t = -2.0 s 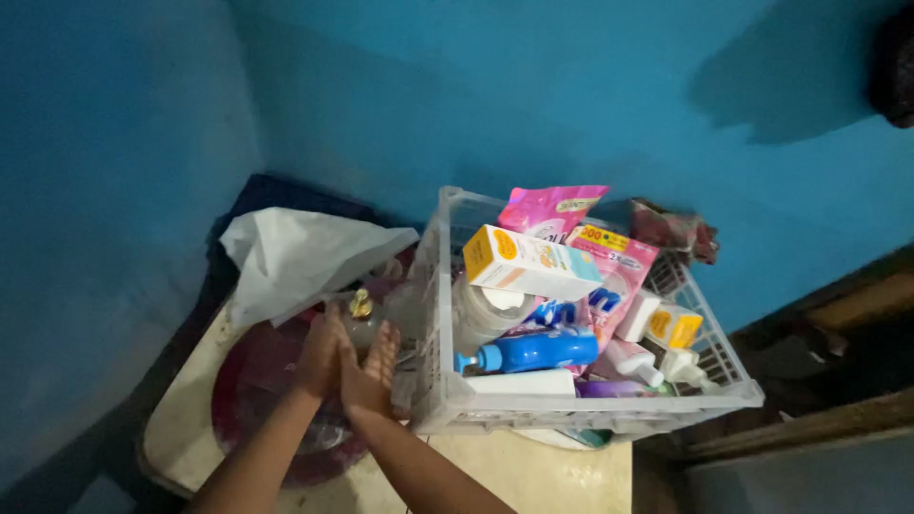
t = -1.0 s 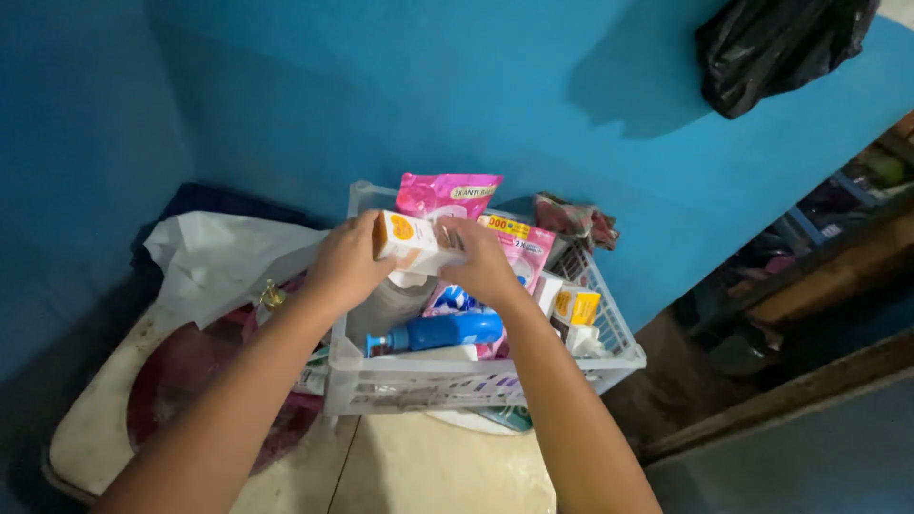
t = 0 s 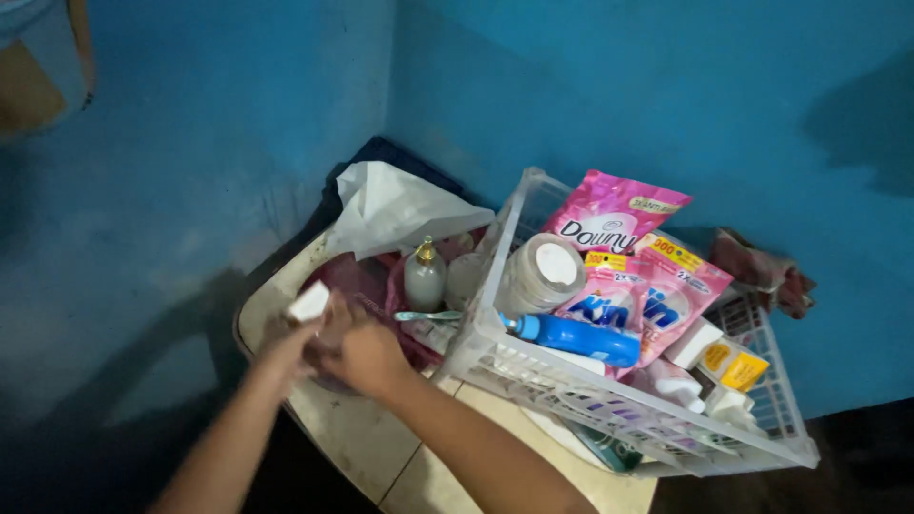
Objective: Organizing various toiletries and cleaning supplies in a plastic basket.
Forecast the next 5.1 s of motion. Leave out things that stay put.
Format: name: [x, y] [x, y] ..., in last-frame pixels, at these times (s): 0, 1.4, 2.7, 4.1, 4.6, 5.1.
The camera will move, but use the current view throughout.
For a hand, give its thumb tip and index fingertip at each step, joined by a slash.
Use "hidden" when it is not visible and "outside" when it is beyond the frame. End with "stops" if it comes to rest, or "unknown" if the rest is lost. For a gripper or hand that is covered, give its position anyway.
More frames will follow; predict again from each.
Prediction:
white carton with yellow end: [314, 308] [393, 352] stops
blue pump bottle: [580, 338] [604, 338] [412, 356] [514, 430] [564, 445] [564, 445]
flat white bottle: [571, 361] [571, 361] [571, 361] [571, 361] [574, 364] [628, 350]
left hand: [322, 320]/[309, 318] [611, 308]/[616, 290] [405, 374]/[380, 313] [485, 453]/[504, 429] [606, 390]/[627, 369] [619, 390]/[634, 359]
right hand: [317, 360]/[338, 291] [625, 317]/[628, 290] [450, 426]/[468, 344] [534, 461]/[526, 436] [592, 379]/[566, 345] [660, 373]/[653, 337]

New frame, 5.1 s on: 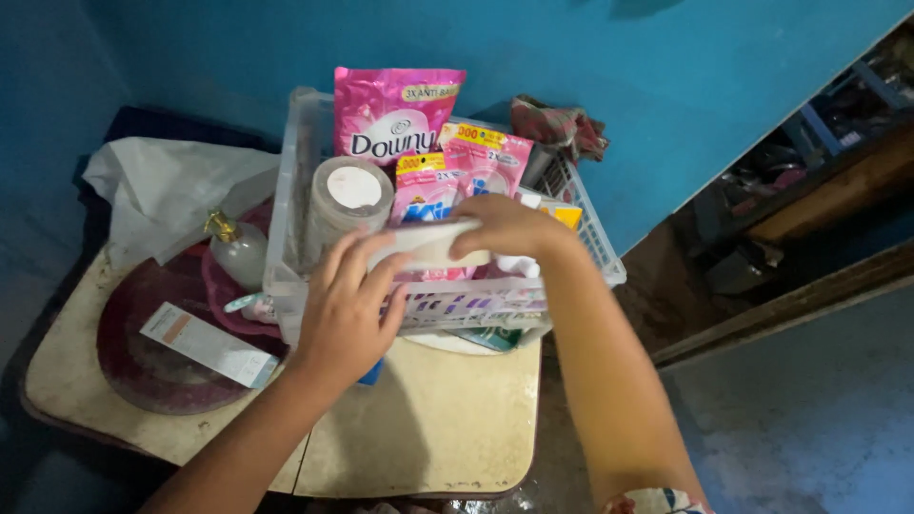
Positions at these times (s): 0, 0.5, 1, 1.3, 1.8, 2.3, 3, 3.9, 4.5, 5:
flat white bottle: [426, 246] [543, 407] [429, 363] [395, 348] [392, 358] stops
clear rectangular plastic box: [527, 198] [527, 198] [527, 198] [527, 198] [527, 198] [511, 202] [556, 215] [444, 379] [427, 352] [430, 349]
left hand: [403, 289]/[403, 254] [516, 416]/[533, 381] [413, 392]/[426, 355] [391, 391]/[413, 355] [497, 354]/[513, 314] [520, 258]/[527, 233] [552, 268]/[523, 187] [431, 409]/[439, 400] [430, 383]/[426, 360] [548, 289]/[553, 268]
right hand: [458, 256]/[454, 224] [580, 427]/[546, 358] [437, 376]/[439, 353] [406, 368]/[407, 343] [526, 296]/[517, 281] [503, 207]/[522, 186] [597, 237]/[613, 228] [450, 436]/[454, 414] [439, 387]/[434, 378] [558, 213]/[571, 188]

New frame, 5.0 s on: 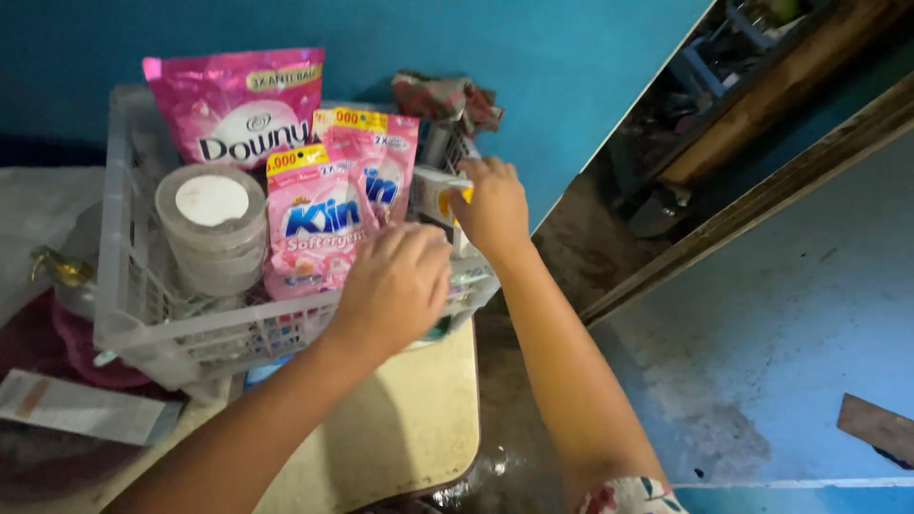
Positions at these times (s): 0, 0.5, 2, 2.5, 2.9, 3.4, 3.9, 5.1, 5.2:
white carton with yellow end: [446, 196] [430, 192] [32, 403] [57, 391] [53, 398] [71, 404] [80, 403] [101, 405] [101, 405]
left hand: [445, 272]/[447, 248] [422, 248]/[418, 237] [31, 437]/[35, 414] [102, 410]/[46, 401] [115, 409]/[49, 399] [88, 415]/[87, 406] [95, 426]/[110, 406] [82, 382]/outside [242, 305]/[165, 212]
right hand: [454, 190]/[462, 162] [438, 203]/[450, 180] [111, 466]/[70, 432] [125, 440]/[103, 403] [133, 436]/[121, 383] [132, 441]/[130, 390] [123, 464]/[112, 390] [229, 348]/[186, 320] [342, 229]/[329, 187]

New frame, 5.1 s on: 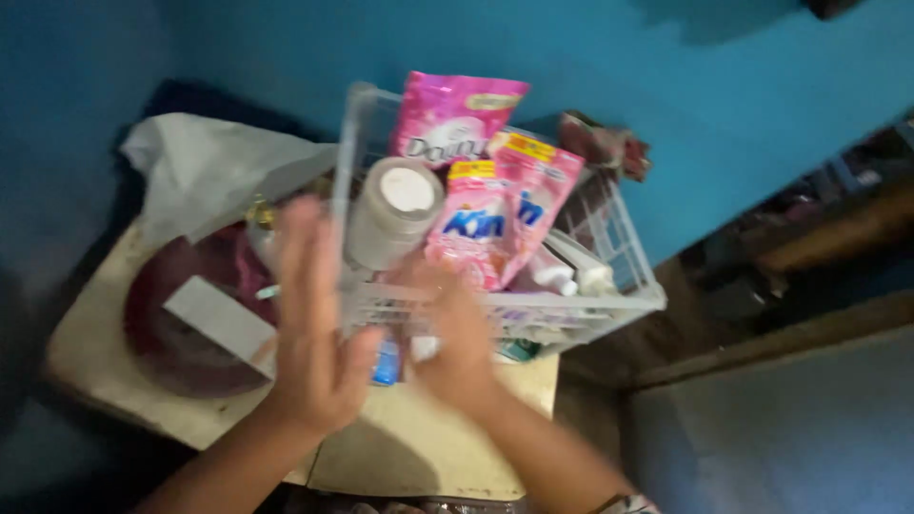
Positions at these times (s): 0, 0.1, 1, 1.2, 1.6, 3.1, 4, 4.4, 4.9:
cream square pump bottle: [583, 266] [583, 266] [590, 217] [681, 224] [694, 436] [505, 357] stops
pale pink bottle with white cap: [550, 270] [550, 270] [550, 270] [550, 270] [550, 270] [551, 278] [682, 327] [576, 383] [538, 357]
left hand: [357, 325]/[300, 222] [467, 296]/[435, 202] [580, 263]/[581, 240] [607, 277]/[624, 224] [642, 447]/[666, 403] [570, 271]/[574, 250] [645, 334]/[695, 307] [573, 407]/[599, 393] [511, 375]/[523, 352]
right hand: [400, 321]/[391, 290] [513, 245]/[522, 207] [597, 243]/[611, 221] [679, 263]/[709, 229] [718, 474]/[715, 416] [539, 265]/[537, 244] [697, 371]/[708, 321] [582, 416]/[593, 389] [518, 363]/[554, 343]

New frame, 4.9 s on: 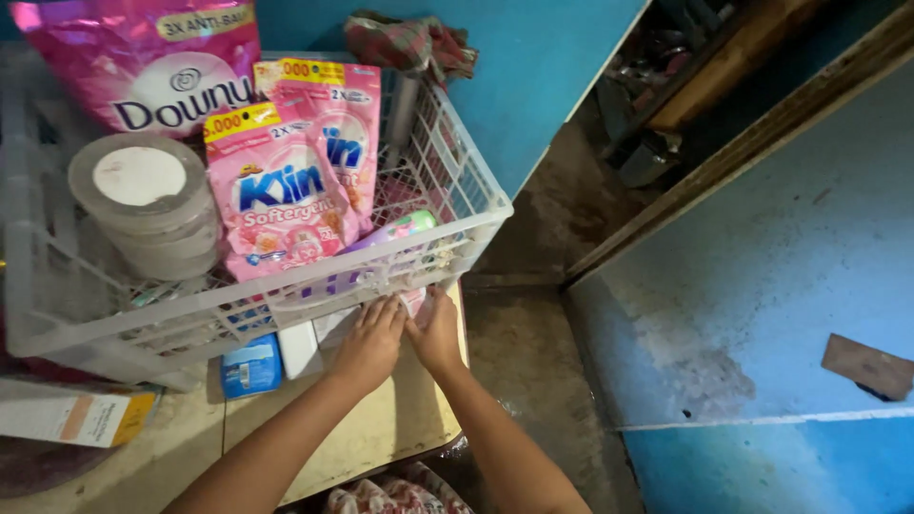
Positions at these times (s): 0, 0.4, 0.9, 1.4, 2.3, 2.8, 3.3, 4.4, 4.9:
purple bottle with green cap: [386, 234] [386, 234] hidden hidden [387, 376] [285, 368] [260, 361] stops
left hand: [393, 333]/[399, 305] [425, 341]/[434, 320] [347, 228]/[343, 221] [338, 226]/[331, 214] [375, 428]/[343, 357] [305, 405]/[254, 377] [268, 374]/[222, 356] [117, 237]/[56, 163] [115, 245]/[44, 163]
right hand: [404, 316]/[433, 284] [432, 315]/[440, 302] [364, 246]/[355, 230] [363, 248]/[363, 236] [391, 413]/[369, 376] [306, 380]/[289, 357] [275, 376]/[271, 332] [165, 234]/[130, 124] [150, 239]/[92, 121]

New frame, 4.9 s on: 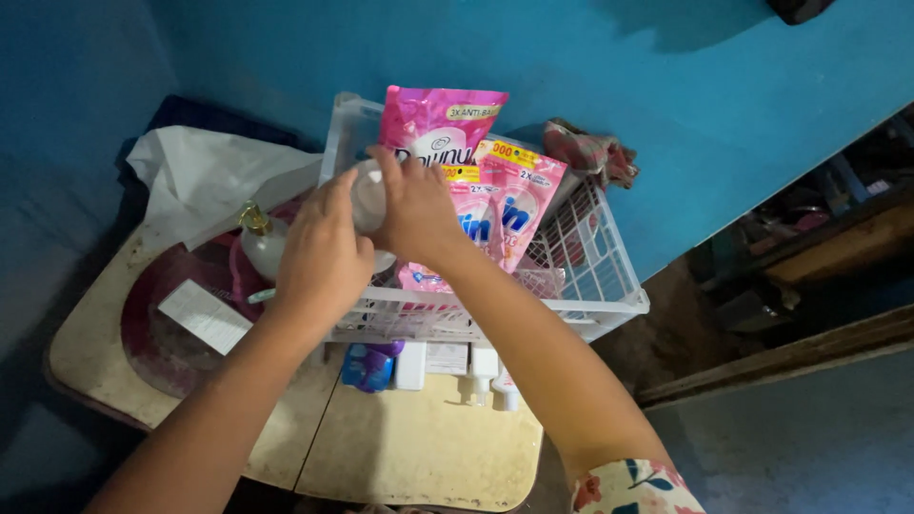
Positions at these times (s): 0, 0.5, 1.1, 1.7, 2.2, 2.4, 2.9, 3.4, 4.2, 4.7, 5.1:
stack of clear round containers: [368, 207] [335, 193] [120, 429] [53, 282] [100, 267] [110, 266] stops
pink Klin detergent pouch: [466, 226] [466, 226] [466, 226] [466, 226] [466, 226] [466, 226] [466, 226] [441, 239] [449, 180] [119, 169] [87, 105]
left hand: [356, 236]/[348, 169] [342, 276]/[256, 174] [192, 462]/[93, 394] [106, 299]/outside [142, 285]/[47, 258] [146, 295]/[62, 250] [107, 198]/[87, 141] [424, 213]/[404, 210] [375, 213]/[358, 178] [105, 192]/[87, 176] [89, 148]/[71, 148]
right hand: [364, 236]/[372, 146] [351, 264]/[315, 68] [135, 507]/[27, 402] [125, 296]/[103, 218] [126, 287]/[101, 222] [138, 282]/[126, 216] [112, 241]/[139, 162] [483, 196]/[502, 159] [501, 139]/[510, 141] [190, 141]/[197, 121] [162, 146]/[185, 83]

